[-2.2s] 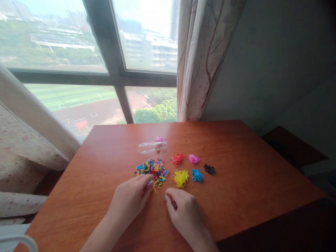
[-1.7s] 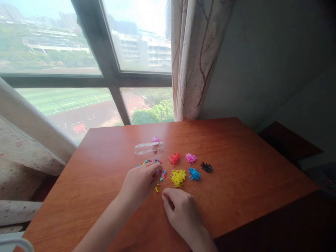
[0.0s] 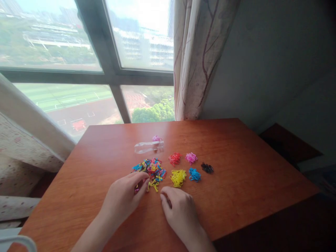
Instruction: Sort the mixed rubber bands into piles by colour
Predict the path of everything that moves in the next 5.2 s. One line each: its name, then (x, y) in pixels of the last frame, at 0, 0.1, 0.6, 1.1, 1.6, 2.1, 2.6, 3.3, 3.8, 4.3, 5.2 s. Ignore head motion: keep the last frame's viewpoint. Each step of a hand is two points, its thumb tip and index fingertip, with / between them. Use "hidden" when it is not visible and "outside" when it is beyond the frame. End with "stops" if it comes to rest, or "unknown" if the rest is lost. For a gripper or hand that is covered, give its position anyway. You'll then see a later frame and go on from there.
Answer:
yellow rubber band: (156, 188) (156, 188) (154, 188) (181, 182) (180, 178) hidden hidden hidden hidden hidden hidden
left hand: (147, 181)/(148, 182) (145, 187)/(147, 186) (145, 192)/(149, 191) (148, 194)/(151, 195) (148, 194)/(151, 196) (144, 189)/(146, 184) (145, 192)/(145, 192) (147, 192)/(146, 193) (146, 193)/(147, 194) (154, 189)/(156, 188) (152, 188)/(156, 185)
right hand: (165, 196)/(162, 201) (164, 195)/(160, 198) (162, 193)/(160, 197) (185, 183)/(183, 184) (184, 181)/(181, 182) (166, 195)/(161, 199) (165, 197)/(162, 202) (166, 197)/(162, 201) (164, 196)/(161, 198) (165, 196)/(160, 198) (166, 198)/(162, 203)

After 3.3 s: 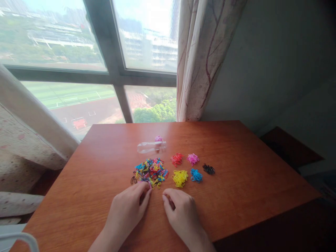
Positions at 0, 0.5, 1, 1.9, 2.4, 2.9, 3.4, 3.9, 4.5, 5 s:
yellow rubber band: hidden hidden hidden (157, 185) (162, 179) (181, 172) hidden hidden hidden hidden
black rubber band: hidden hidden hidden hidden hidden hidden hidden (160, 184) (165, 190) (155, 197)
yellow rubber band: hidden hidden hidden hidden hidden hidden hidden (156, 185) (162, 188) (151, 196)
left hand: (149, 191)/(148, 193) (148, 192)/(149, 193) (156, 189)/(158, 188) (154, 188)/(158, 185) (158, 184)/(161, 184) (177, 178)/(180, 174) (149, 190)/(152, 188) (146, 197)/(150, 195) (147, 197)/(150, 195) (149, 199)/(154, 192)
right hand: (168, 196)/(164, 201) (166, 195)/(162, 197) (167, 195)/(162, 198) (168, 198)/(164, 202) (167, 198)/(165, 205) (168, 199)/(165, 205) (167, 192)/(164, 183) (164, 187)/(162, 188) (170, 192)/(167, 195) (163, 198)/(158, 201)

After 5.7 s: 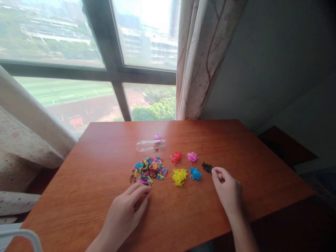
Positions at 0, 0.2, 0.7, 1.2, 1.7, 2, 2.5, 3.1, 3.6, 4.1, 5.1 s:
yellow rubber band: (150, 190) (150, 191) (152, 191) (168, 181) (179, 173) hidden hidden hidden hidden hidden hidden
left hand: (146, 195)/(151, 193) (146, 196)/(151, 193) (146, 194)/(150, 193) (164, 178)/(166, 181) (177, 174)/(178, 175) (166, 172)/(167, 175) (137, 190)/(140, 187) (141, 192)/(144, 190) (142, 193)/(147, 189) (139, 190)/(143, 188) (141, 192)/(145, 191)
right hand: (214, 171)/(212, 172) (215, 171)/(214, 171) (195, 182)/(192, 181) (173, 201)/(166, 202) (173, 202)/(165, 202) (172, 202)/(165, 204) (165, 198)/(162, 199) (154, 192)/(151, 192) (157, 189)/(154, 185) (155, 190)/(147, 188) (155, 193)/(151, 197)

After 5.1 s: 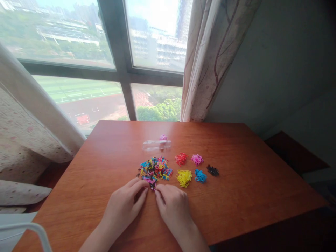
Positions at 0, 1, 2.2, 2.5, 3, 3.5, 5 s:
black rubber band: (153, 187) (158, 187) (214, 169) hidden hidden hidden hidden
pink rubber band: hidden (158, 190) (158, 190) (158, 190) (159, 190) (175, 170) hidden
left hand: (146, 190)/(150, 189) (148, 193)/(152, 194) (154, 194)/(157, 195) (155, 194)/(156, 195) (155, 193)/(156, 196) (172, 171)/(173, 174) (150, 190)/(154, 190)
right hand: (160, 192)/(156, 195) (165, 188)/(162, 192) (217, 170)/(217, 171) (221, 173)/(219, 173) (186, 186)/(180, 186) (176, 195)/(170, 199) (172, 196)/(168, 197)

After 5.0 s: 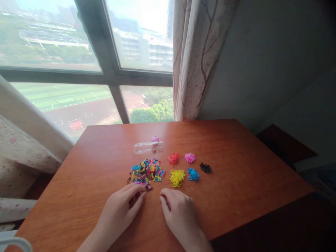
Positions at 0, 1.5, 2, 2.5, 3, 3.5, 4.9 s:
black rubber band: (149, 188) (209, 170) hidden hidden hidden hidden hidden
pink rubber band: hidden hidden hidden hidden (144, 184) (142, 185) (196, 158)
left hand: (142, 194)/(146, 193) (142, 194)/(145, 193) (140, 192)/(144, 190) (144, 190)/(146, 191) (141, 191)/(144, 189) (140, 192)/(141, 191) (199, 162)/(199, 158)
right hand: (165, 198)/(161, 200) (213, 171)/(212, 172) (187, 181)/(183, 181) (164, 200)/(159, 201) (165, 201)/(160, 204) (164, 201)/(160, 205) (165, 202)/(162, 207)

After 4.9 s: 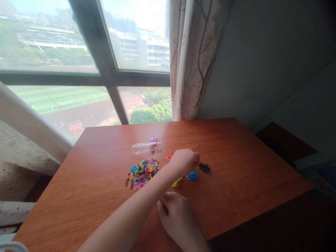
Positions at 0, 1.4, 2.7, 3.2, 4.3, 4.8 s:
left hand: (198, 162)/(198, 158) (140, 197)/(145, 196) stops
right hand: (164, 202)/(161, 207) (207, 178)/(207, 180) (157, 190)/(154, 191) (162, 193)/(158, 196) (153, 195)/(151, 193) (156, 189)/(153, 192)

